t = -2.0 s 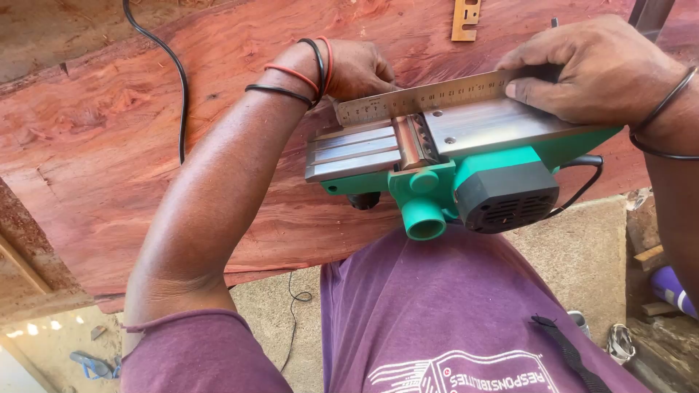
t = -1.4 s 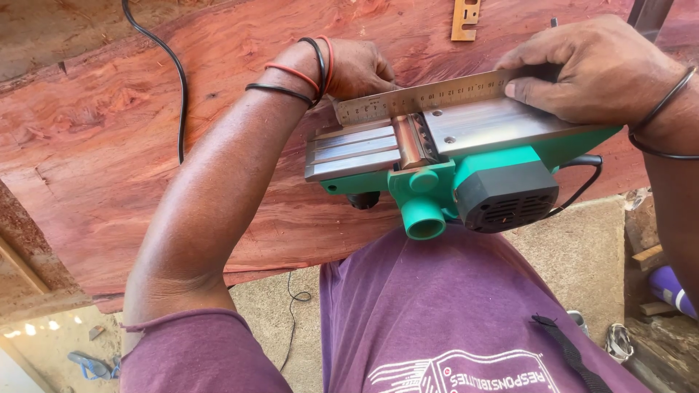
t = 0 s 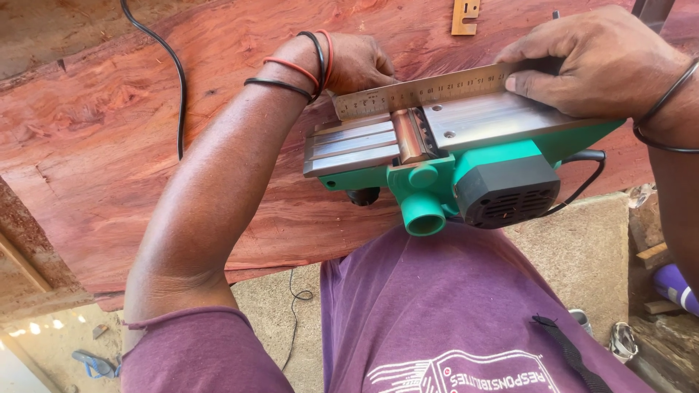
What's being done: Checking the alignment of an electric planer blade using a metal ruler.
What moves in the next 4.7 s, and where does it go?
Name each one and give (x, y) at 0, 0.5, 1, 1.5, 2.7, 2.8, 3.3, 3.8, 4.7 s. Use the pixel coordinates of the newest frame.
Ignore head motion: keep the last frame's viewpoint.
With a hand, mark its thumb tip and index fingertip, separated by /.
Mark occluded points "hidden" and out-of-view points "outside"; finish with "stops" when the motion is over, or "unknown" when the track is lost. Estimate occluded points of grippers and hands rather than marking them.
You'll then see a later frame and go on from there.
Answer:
left hand: (401, 91)/(386, 95) (405, 84)/(391, 90) (363, 193)/(348, 62) (368, 192)/(347, 72) (367, 192)/(346, 71) (367, 191)/(346, 72) (367, 191)/(346, 72) (366, 186)/(346, 71) (392, 190)/(406, 156)

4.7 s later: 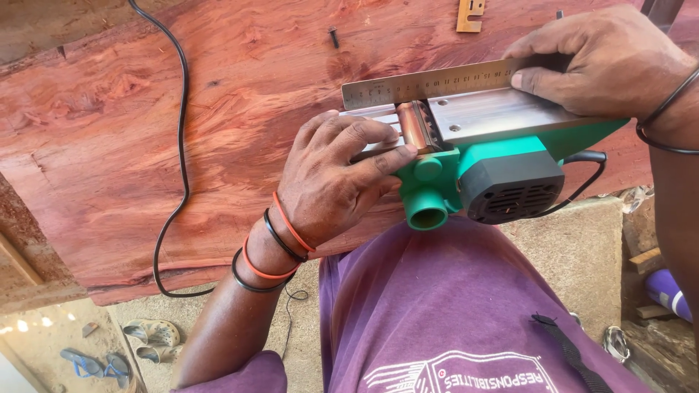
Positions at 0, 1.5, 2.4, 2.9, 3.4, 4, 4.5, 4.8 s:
left hand: (395, 190)/(411, 156) (393, 187)/(411, 155) (375, 185)/(350, 72) stops

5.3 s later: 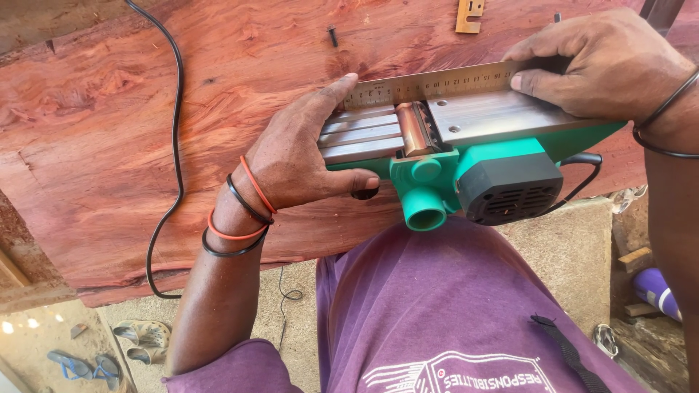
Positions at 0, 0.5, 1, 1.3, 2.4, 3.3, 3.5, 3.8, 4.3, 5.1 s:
left hand: (373, 186)/(351, 73) (369, 193)/(344, 73) (357, 191)/(316, 56) (387, 191)/(367, 125) (408, 179)/(418, 148) stops

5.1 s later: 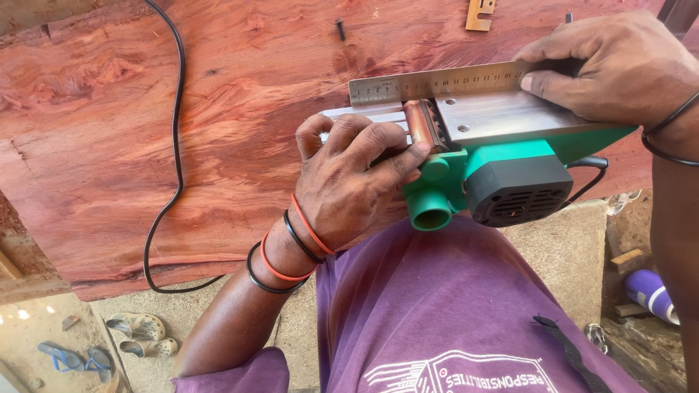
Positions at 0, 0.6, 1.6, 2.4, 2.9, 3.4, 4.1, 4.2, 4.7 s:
left hand: (411, 177)/(427, 147) (406, 177)/(429, 148) (421, 191)/(432, 146) (413, 183)/(431, 147) (415, 186)/(434, 142) (418, 191)/(433, 145) (422, 192)/(431, 143) (416, 186)/(431, 143) (423, 192)/(432, 146)

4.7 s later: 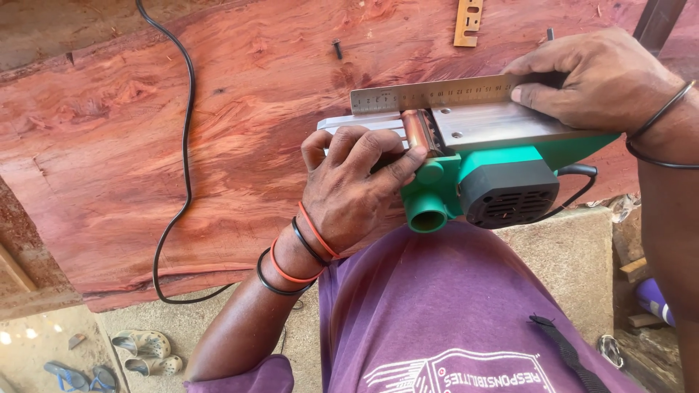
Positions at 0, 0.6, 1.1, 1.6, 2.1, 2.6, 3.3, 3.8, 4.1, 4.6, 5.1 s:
steel ruler: (437, 94) (437, 94) (437, 93) (439, 95) (435, 96) (435, 96) (435, 97) (436, 96) (435, 95) (436, 93) (450, 105)
left hand: (417, 196)/(423, 152) (416, 194)/(426, 153) (415, 193)/(425, 150) (413, 196)/(427, 150) (417, 206)/(427, 151) (419, 205)/(431, 152) (421, 211)/(431, 153) (395, 184)/(428, 152) (414, 198)/(430, 152) (417, 204)/(427, 152) (400, 180)/(424, 146)
right hand: (521, 96)/(513, 77) (522, 97)/(513, 79) (521, 95)/(515, 77) (521, 97)/(514, 76) (520, 98)/(512, 77) (519, 98)/(511, 78) (520, 98)/(510, 78) (519, 97)/(511, 78) (520, 95)/(511, 77) (518, 93)/(510, 74) (551, 108)/(542, 77)

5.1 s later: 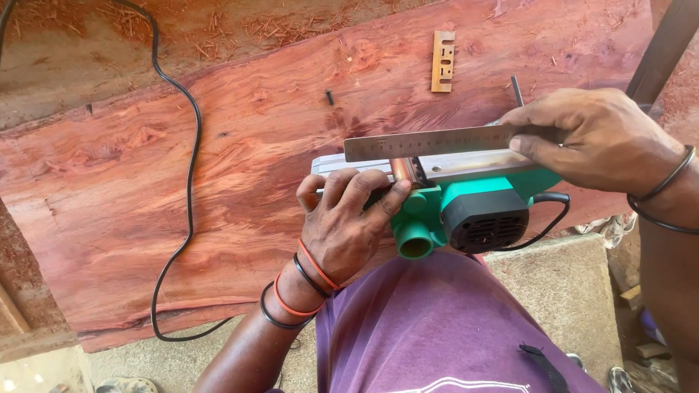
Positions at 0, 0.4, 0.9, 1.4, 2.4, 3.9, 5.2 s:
steel ruler: (433, 143) (430, 155) stops
left hand: (389, 212)/(408, 181) (394, 216)/(408, 180) (403, 223)/(408, 180) (385, 210)/(408, 181) (382, 208)/(410, 180) (404, 225)/(409, 181) (390, 211)/(409, 179)
right hand: (521, 144)/(510, 118) (514, 155)/(502, 131) stops

